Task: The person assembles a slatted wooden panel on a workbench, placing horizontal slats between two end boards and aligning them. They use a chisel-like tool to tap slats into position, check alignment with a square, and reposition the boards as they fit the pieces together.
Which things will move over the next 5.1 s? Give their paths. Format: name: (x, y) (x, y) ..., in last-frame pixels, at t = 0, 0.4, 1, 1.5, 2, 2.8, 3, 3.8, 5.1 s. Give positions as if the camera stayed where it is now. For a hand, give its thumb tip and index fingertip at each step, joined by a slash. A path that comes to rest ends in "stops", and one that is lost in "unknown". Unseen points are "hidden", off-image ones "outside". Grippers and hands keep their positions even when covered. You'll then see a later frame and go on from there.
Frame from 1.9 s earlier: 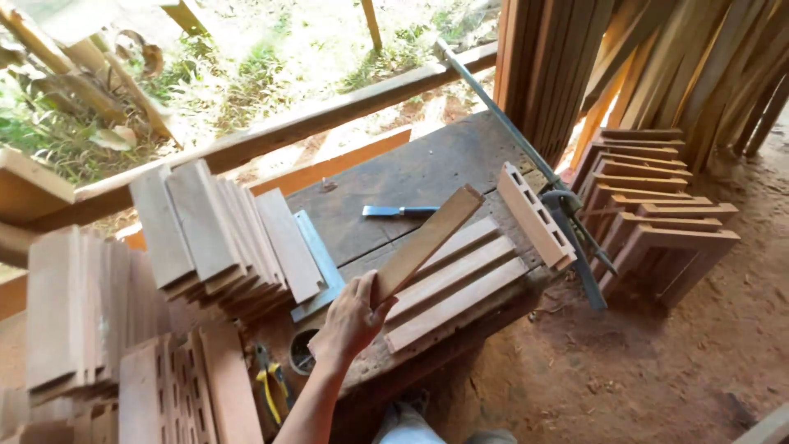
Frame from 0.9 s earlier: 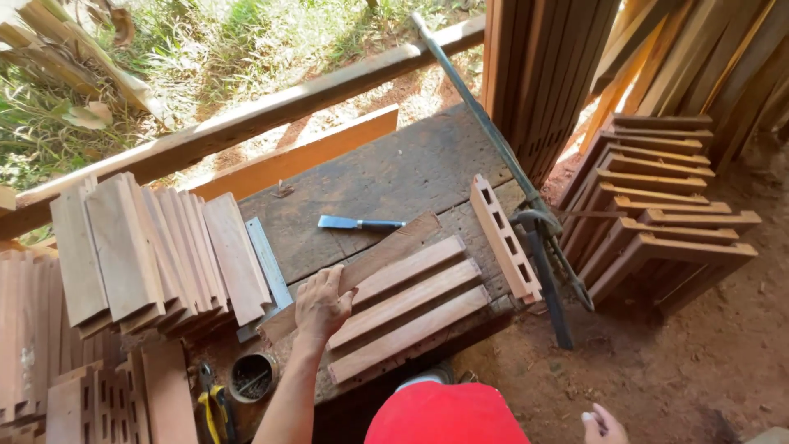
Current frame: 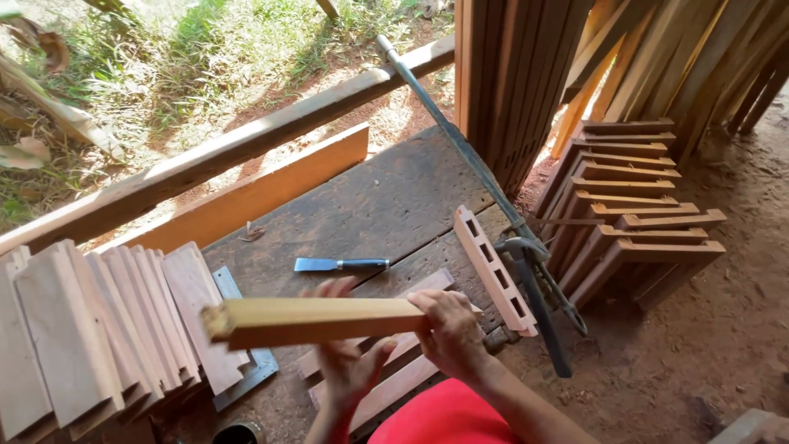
wooden slat with tenon ends: (339, 318) (418, 200) (499, 170) (494, 181) (498, 169) (474, 158) (409, 207) (367, 285) (376, 280)
wooden end board with mortise slots: (493, 271) (493, 271) (500, 254) (488, 256) (492, 254) (491, 258) (477, 257) (472, 265) (470, 257)
left hand: (383, 331)/(308, 291) (450, 214)/(403, 165) (523, 185)/(509, 160) (522, 194)/(496, 177) (524, 186)/(495, 169) (509, 164)/(468, 133) (437, 208)/(404, 191) (340, 295)/(338, 305) (373, 300)/(362, 278)
right hand: (407, 313)/(407, 294) (553, 298)/(565, 282) (509, 299)/(540, 274) (488, 287)/(507, 262) (494, 288)/(513, 265) (499, 299)/(524, 278) (495, 308)/(511, 292) (482, 312)/(506, 271) (478, 261)/(490, 231)

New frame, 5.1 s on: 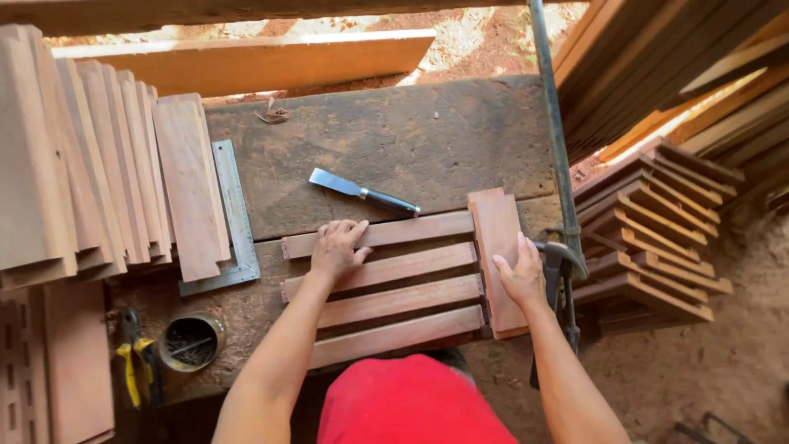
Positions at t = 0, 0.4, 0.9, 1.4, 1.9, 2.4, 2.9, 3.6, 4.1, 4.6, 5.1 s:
wooden end board with mortise slots: (499, 263) (503, 249) (502, 247) (490, 247) (491, 253) (492, 252) (491, 251) (492, 253) stops
left hand: (368, 254)/(365, 226) (370, 252)/(368, 225) (371, 248)/(368, 222) (376, 262)/(368, 233) (367, 276)/(371, 249) (372, 274)/(376, 247) (378, 275)/(383, 245) (380, 271)/(385, 243) (377, 283)/(376, 259) (379, 281)/(378, 250) (369, 281)/(373, 256)
right hand: (494, 262)/(520, 236) (489, 234)/(513, 210) (489, 233)/(512, 210) (490, 246)/(509, 218) (485, 268)/(511, 237) (487, 269)/(511, 239) (488, 269)/(511, 240) (489, 270)/(513, 242) (507, 292)/(520, 269) (494, 300)/(515, 276) (483, 285)/(513, 260)

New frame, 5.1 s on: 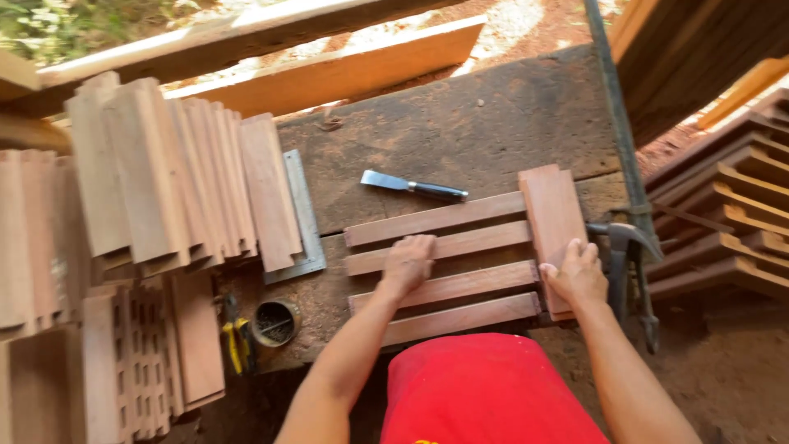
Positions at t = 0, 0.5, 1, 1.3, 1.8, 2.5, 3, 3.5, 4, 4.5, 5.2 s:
wooden slat with tenon ends: (438, 248) (421, 250) (415, 225) (421, 252) (434, 251) (441, 246) stops
wooden slat with tenon ends: (444, 289) (444, 289) (444, 289) (444, 289) (444, 289) (444, 289) (444, 289) (432, 290) (429, 280) (397, 249) (424, 283)
left hand: (427, 266)/(430, 243) (414, 279)/(412, 253) (415, 239)/(415, 224) (434, 265)/(432, 232) (442, 264)/(449, 234) (449, 261)/(457, 233) (454, 256)/(461, 232) (444, 292)/(441, 262) (427, 298)/(425, 269) (404, 281)/(402, 260) (433, 296)/(440, 266)
right hand: (545, 270)/(579, 244) (544, 266)/(577, 242) (544, 266)/(577, 243) (543, 267)/(577, 243) (544, 266)/(576, 243) (545, 267)/(576, 243) (546, 268)/(577, 246) (561, 271)/(583, 249) (556, 283)/(573, 262) (555, 286)/(572, 264) (552, 288)/(571, 265)

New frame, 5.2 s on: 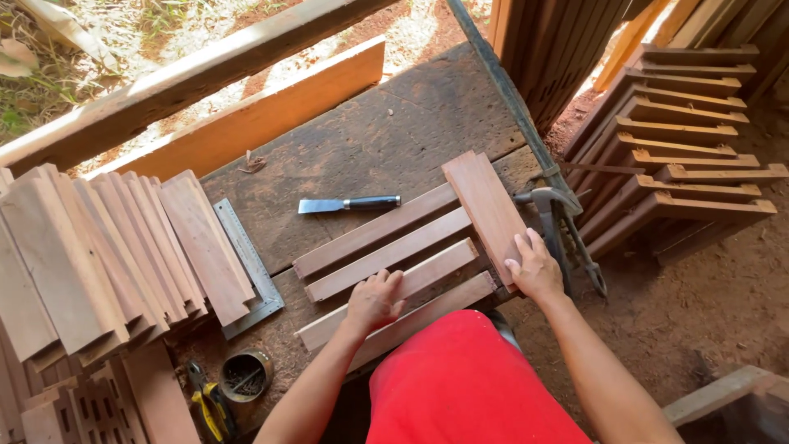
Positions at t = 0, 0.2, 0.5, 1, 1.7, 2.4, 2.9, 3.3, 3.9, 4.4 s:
wooden slat with tenon ends: (388, 295) (396, 293) (400, 294) (402, 284) (397, 285) stops
wooden slat with tenon ends: (409, 323) (409, 323) (409, 323) (409, 323) (409, 323) (409, 323) (405, 324) (415, 302) (410, 310) (402, 320)
left hand: (401, 305)/(400, 274) (408, 303)/(404, 274) (412, 303)/(407, 275) (416, 296)/(411, 268) (414, 293)/(408, 266) (414, 303)/(407, 281) (409, 340)/(404, 312) (426, 324)/(416, 290) (424, 314)/(419, 318) (410, 326)/(400, 300)
right hand: (508, 264)/(518, 237) (508, 264)/(518, 237) (508, 264)/(518, 236) (510, 264)/(519, 238) (507, 266)/(522, 228) (537, 254)/(543, 229) (544, 261)/(554, 242) (461, 301)/(455, 296) (454, 303)/(449, 290) (535, 306)/(532, 298)

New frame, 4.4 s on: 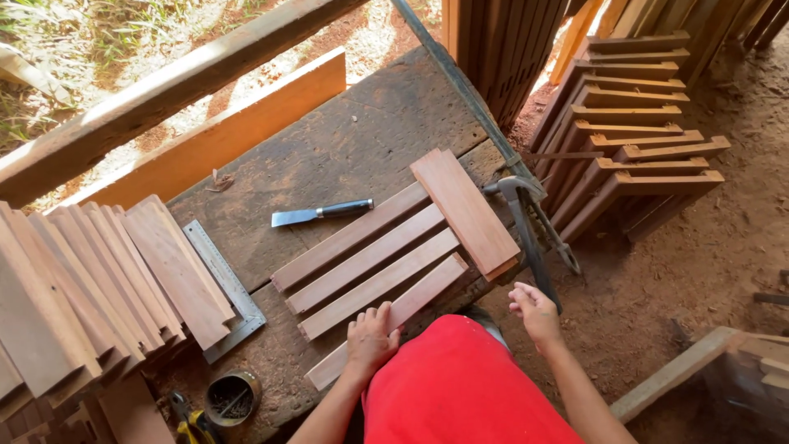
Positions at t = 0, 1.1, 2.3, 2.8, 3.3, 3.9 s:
wooden slat with tenon ends: (388, 321) (371, 324) (396, 311) (395, 304) (396, 307) (387, 315)
left hand: (398, 326)/(386, 302) (375, 340)/(359, 315) (407, 322)/(400, 293) (405, 317)/(398, 288) (406, 320)/(402, 290) (396, 299)/(383, 282)
right hand: (516, 293)/(513, 286) (460, 316)/(472, 295) (506, 299)/(510, 284) (486, 237)/(500, 212) (488, 240)/(501, 219) (533, 230)/(544, 215)

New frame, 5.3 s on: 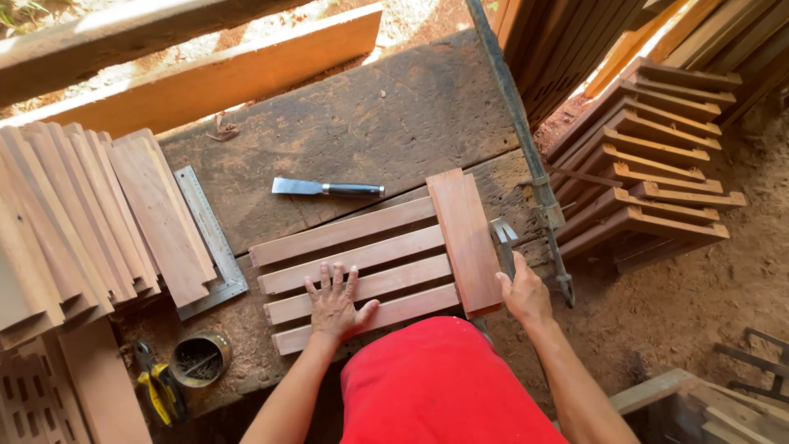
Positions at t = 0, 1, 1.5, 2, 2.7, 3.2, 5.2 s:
black-handled claw hammer: (515, 284) (560, 340) (550, 338) (541, 315) (491, 230) (490, 203) (409, 290)
left hand: (376, 303)/(354, 269) (396, 293)/(367, 263) (397, 291)/(371, 263) (397, 287)/(371, 259) (392, 287)/(366, 259) (395, 289)/(369, 261) outside
right hand: (500, 275)/(512, 253) (546, 299)/(548, 281) (537, 295)/(538, 282) (536, 285)/(530, 284) (493, 201)/(505, 178) (477, 179)/(486, 156) unknown

